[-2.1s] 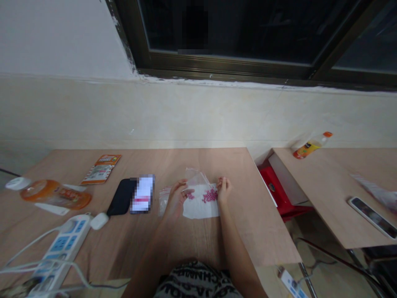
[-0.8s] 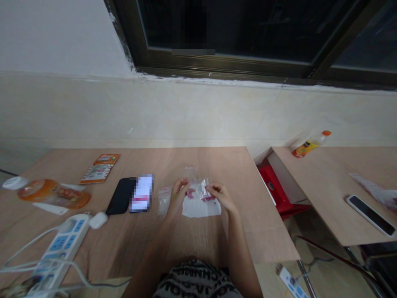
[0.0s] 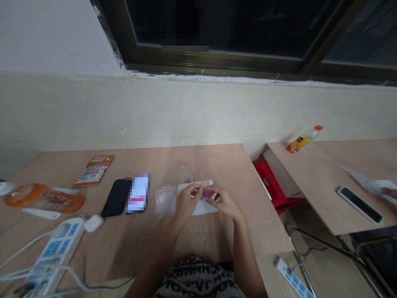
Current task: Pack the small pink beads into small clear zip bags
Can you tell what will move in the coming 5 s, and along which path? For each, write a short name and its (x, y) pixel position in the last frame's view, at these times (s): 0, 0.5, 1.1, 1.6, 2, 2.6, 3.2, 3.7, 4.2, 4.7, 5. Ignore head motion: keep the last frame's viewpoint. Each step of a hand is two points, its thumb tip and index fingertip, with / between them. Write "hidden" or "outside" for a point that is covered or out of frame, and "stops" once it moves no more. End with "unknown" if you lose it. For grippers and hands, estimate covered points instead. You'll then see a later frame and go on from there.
small clear zip bag: (202, 190) (191, 184) (192, 187) (195, 186) (199, 186) (197, 192) (194, 191) (195, 187) (193, 193) (184, 198) (168, 199)
left hand: (203, 189)/(204, 188) (194, 184)/(193, 186) (194, 185)/(193, 186) (199, 189)/(198, 192) (197, 187)/(195, 191) (198, 200)/(197, 184) (192, 196)/(196, 180) (190, 195)/(192, 178) (188, 194)/(193, 195) (173, 204)/(178, 204) (162, 204)/(165, 205)
right hand: (206, 198)/(203, 191) (222, 203)/(219, 202) (206, 190)/(206, 191) (198, 191)/(200, 197) (206, 187)/(207, 192) (206, 191)/(208, 197) (201, 187)/(199, 192) (204, 183)/(202, 190) (201, 186)/(204, 196) (195, 189)/(198, 199) (211, 182)/(209, 192)

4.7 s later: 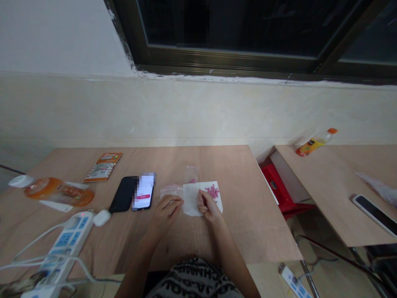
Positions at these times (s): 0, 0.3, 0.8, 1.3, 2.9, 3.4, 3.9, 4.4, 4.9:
small clear zip bag: (189, 198) (173, 199) (173, 198) (172, 198) hidden hidden hidden hidden hidden
left hand: (178, 203)/(183, 204) (167, 203)/(170, 205) (168, 209)/(172, 209) (172, 208)/(175, 203) (201, 189)/(197, 180) (201, 190)/(197, 181) (200, 187)/(196, 178) (196, 180)/(198, 176) (189, 176)/(189, 176)
right hand: (200, 189)/(203, 199) (215, 183)/(214, 193) (219, 179)/(217, 188) (216, 177)/(215, 186) (217, 175)/(212, 182) (232, 177)/(216, 176) unknown

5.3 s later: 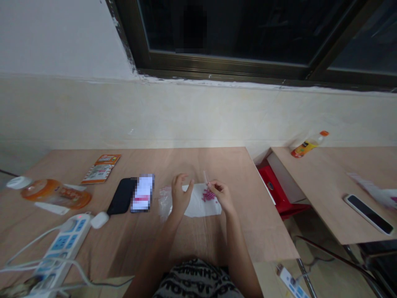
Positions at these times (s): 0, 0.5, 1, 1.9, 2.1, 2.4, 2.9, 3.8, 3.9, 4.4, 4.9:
left hand: (192, 180)/(190, 177) (203, 187)/(204, 189) (201, 190)/(202, 194) (202, 190)/(204, 194) (206, 192)/(208, 193) (196, 185)/(195, 183) (197, 183)/(199, 183) (199, 189)/(201, 190) (199, 190)/(201, 192) (195, 187)/(196, 192) (194, 187)/(194, 193)
right hand: (208, 184)/(207, 188) (202, 190)/(205, 194) (204, 192)/(206, 198) (206, 187)/(199, 187) (204, 184)/(200, 192) (218, 177)/(209, 181) (214, 180)/(207, 183) (209, 183)/(206, 187) unknown

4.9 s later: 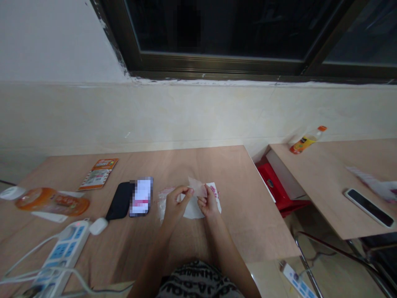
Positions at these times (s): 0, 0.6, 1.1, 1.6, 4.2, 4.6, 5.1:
small clear zip bag: (197, 188) (169, 205) (169, 205) hidden hidden hidden hidden
left hand: (192, 189)/(192, 195) (176, 229)/(179, 218) (177, 233)/(176, 220) (180, 201)/(170, 190) (214, 201)/(210, 185) (219, 201)/(220, 196) (216, 197)/(219, 193)
right hand: (204, 183)/(205, 191) (228, 179)/(223, 188) (208, 178)/(208, 187) (205, 178)/(204, 188) unknown

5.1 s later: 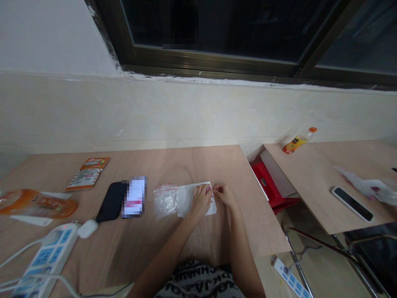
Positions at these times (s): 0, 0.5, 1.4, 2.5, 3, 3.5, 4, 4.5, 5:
left hand: (212, 196)/(215, 193) (211, 198)/(212, 190) (220, 212)/(222, 212) (198, 207)/(199, 206) stops

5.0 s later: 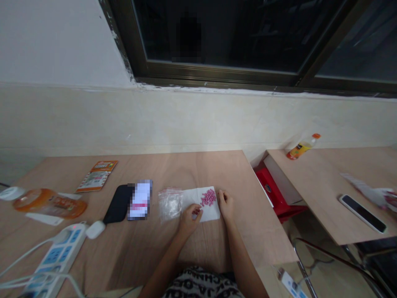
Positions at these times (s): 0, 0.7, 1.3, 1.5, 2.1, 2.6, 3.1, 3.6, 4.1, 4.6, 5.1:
left hand: (201, 211)/(202, 209) (201, 211)/(202, 210) (201, 211)/(202, 210) (201, 211)/(202, 210) (201, 211)/(202, 211) (195, 206)/(196, 206) (178, 199)/(167, 191) (182, 197)/(171, 186) (179, 201)/(173, 187) (196, 206)/(195, 189) (199, 205)/(194, 190)

